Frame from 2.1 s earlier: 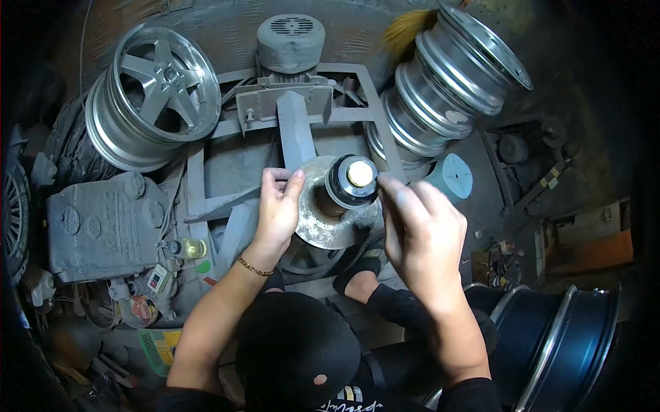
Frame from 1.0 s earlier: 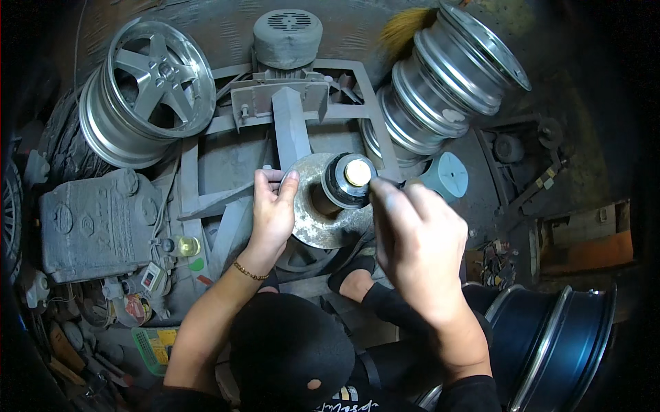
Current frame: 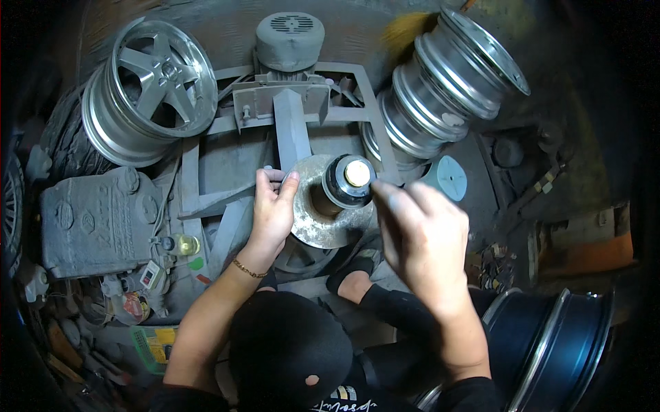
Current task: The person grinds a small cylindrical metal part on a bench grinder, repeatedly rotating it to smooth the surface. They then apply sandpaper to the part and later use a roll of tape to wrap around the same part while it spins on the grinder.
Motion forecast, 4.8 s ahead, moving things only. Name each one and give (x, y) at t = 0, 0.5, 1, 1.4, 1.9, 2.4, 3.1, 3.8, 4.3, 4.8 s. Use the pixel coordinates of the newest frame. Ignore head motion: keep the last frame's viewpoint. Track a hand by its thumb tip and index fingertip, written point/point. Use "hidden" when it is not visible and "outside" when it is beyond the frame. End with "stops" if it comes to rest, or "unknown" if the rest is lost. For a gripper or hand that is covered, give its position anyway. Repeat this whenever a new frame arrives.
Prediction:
small piece of sandpaper: (373, 186) (373, 172) (380, 176) (381, 181) (374, 184) (375, 181) (374, 190) hidden hidden hidden
left hand: (294, 172)/(287, 174) (314, 158)/(316, 161) (292, 186)/(281, 179) (321, 157)/(319, 156) (307, 162)/(311, 162) (290, 184)/(280, 180) (294, 173)/(283, 166) (204, 322)/(209, 314) (199, 353)/(195, 355) outside
right hand: (386, 216)/(384, 186) (382, 198)/(384, 172) (388, 199)/(389, 175) (389, 199)/(391, 178) (375, 212)/(380, 187) (379, 208)/(383, 178) (370, 201)/(377, 184) (393, 148)/(334, 138) unknown

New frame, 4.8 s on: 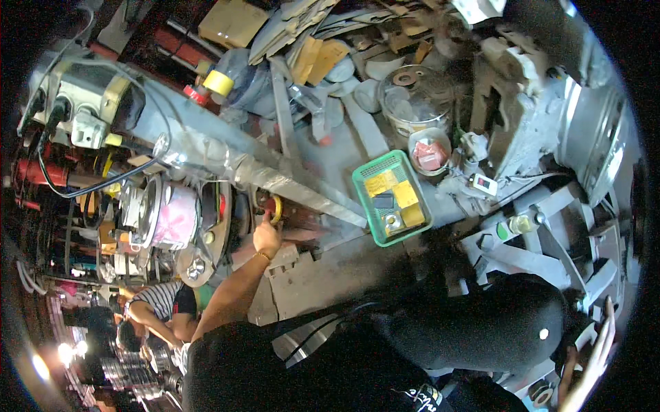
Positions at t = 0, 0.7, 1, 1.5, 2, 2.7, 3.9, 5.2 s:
yellow tape roll with red core: (271, 209) (483, 300) hidden hidden hidden hidden hidden hidden
left hand: (276, 225)/(270, 221) (284, 238)/(279, 233) (561, 307)/(571, 294) unknown
right hand: (579, 349)/(609, 310) (533, 373)/(546, 359) unknown

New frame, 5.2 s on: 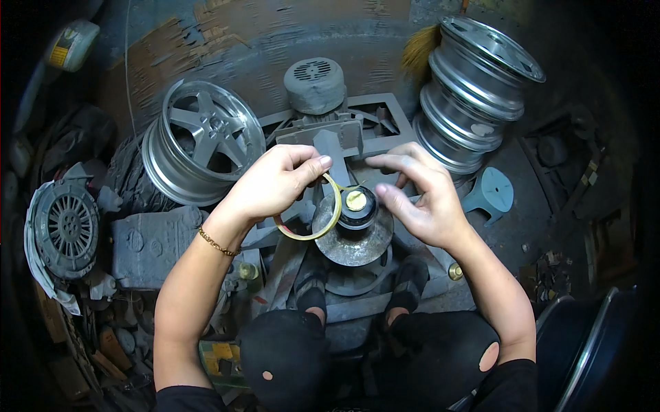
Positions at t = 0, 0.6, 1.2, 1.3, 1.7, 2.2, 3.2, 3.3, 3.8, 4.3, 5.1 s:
yellow tape roll with red core: (307, 206) (307, 210) (305, 195) (306, 194) (308, 185) (319, 164) (362, 161) (364, 168) (375, 177) (409, 217) (355, 262)
left hand: (328, 160)/(319, 182) (332, 235)/(324, 230) (326, 222)/(317, 217) (327, 220)/(318, 215) (327, 214)/(319, 210) (333, 198)/(324, 188) (345, 198)/(340, 173) (339, 199)/(333, 173) (340, 229)/(336, 196) (338, 223)/(333, 196) (360, 314)/(356, 269)
right hand: (385, 188)/(380, 169) (370, 232)/(375, 209) (377, 216)/(382, 205) (377, 215)/(383, 204) (378, 216)/(383, 202) (385, 215)/(383, 197) (357, 142)/(350, 135) (368, 151)/(356, 146) (356, 162)/(344, 157) (402, 189)/(386, 188) (370, 245)/(364, 226)

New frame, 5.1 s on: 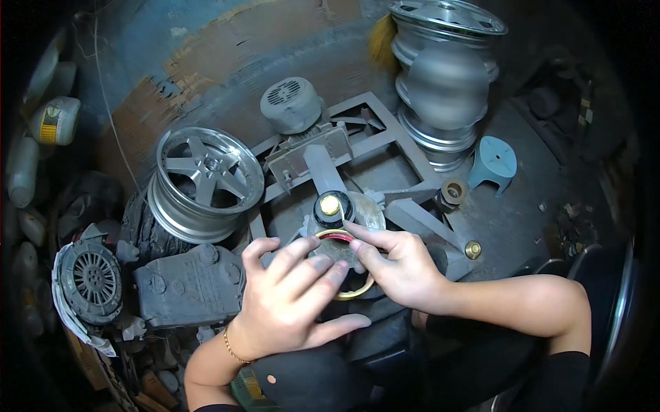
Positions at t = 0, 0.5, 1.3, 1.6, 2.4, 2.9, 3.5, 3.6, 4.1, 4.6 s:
spindle with metal disc and brass-topped cylinder: (342, 216) (343, 225) (342, 221) (345, 227) (348, 230) (353, 229) (354, 228) (355, 229) (351, 232) (347, 223)
yellow tape roll with red core: (341, 265) (300, 256) (274, 212) (280, 201) (296, 188) (303, 183) (299, 186) (301, 183) (230, 173) (267, 200)
left hand: (355, 314)/(337, 271) (328, 283)/(311, 287) (297, 232)/(288, 238) (300, 228)/(288, 232) (309, 220)/(299, 219) (310, 215)/(303, 209) (315, 220)/(305, 218) (313, 218)/(306, 216) (258, 180)/(245, 170) (304, 218)/(290, 197)
right hand: (355, 246)/(348, 228) (391, 211)/(391, 202) (380, 218)/(379, 208) (371, 206)/(364, 202) (375, 206)/(374, 196) (353, 166)/(360, 153) (371, 199)/(370, 195) (366, 198)/(365, 193) (348, 198)/(345, 196) (347, 197)/(345, 191)

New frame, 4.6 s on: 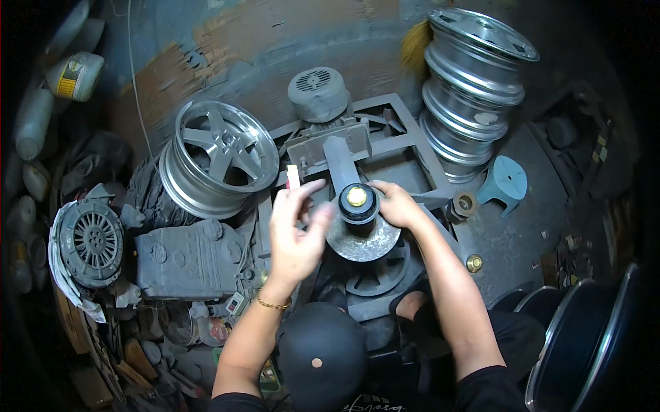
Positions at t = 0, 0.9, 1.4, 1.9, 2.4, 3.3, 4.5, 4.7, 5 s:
yellow tape roll with red core: (294, 183) (332, 167) (318, 179) (346, 170) (328, 171) (227, 254) outside stops
left hand: (328, 206)/(317, 183) (352, 203)/(347, 198) (343, 221)/(346, 198) (361, 200)/(352, 198) (353, 210)/(351, 201) (217, 265)/(212, 234) outside (281, 392)/(278, 391) (277, 373)/(266, 373)
right hand: (365, 193)/(363, 186) (368, 206)/(368, 188) (379, 215)/(373, 188) (376, 218)/(373, 195) (375, 214)/(371, 197) (343, 197)/(290, 185) (317, 287)/(294, 284) (327, 296)/(305, 285) (336, 324)/(318, 306)

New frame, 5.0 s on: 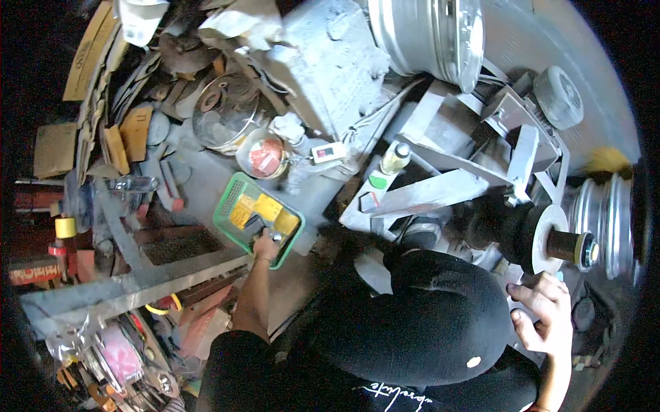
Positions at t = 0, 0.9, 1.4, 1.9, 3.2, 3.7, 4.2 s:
round brass cap: (276, 237) (325, 206) (302, 221) hidden hidden hidden hidden
left hand: (277, 239)/(266, 231) (302, 184)/(322, 188) (294, 207)/(303, 206) (324, 254)/(327, 256) (349, 329)/(361, 326) (289, 246)/(287, 241) (288, 246)/(287, 243)
right hand: (511, 316)/(514, 288) (593, 302)/(595, 287) (579, 318)/(577, 310) (574, 306)/(571, 298) (569, 305)/(568, 298) (572, 298)/(571, 290) (576, 298)/(582, 290)

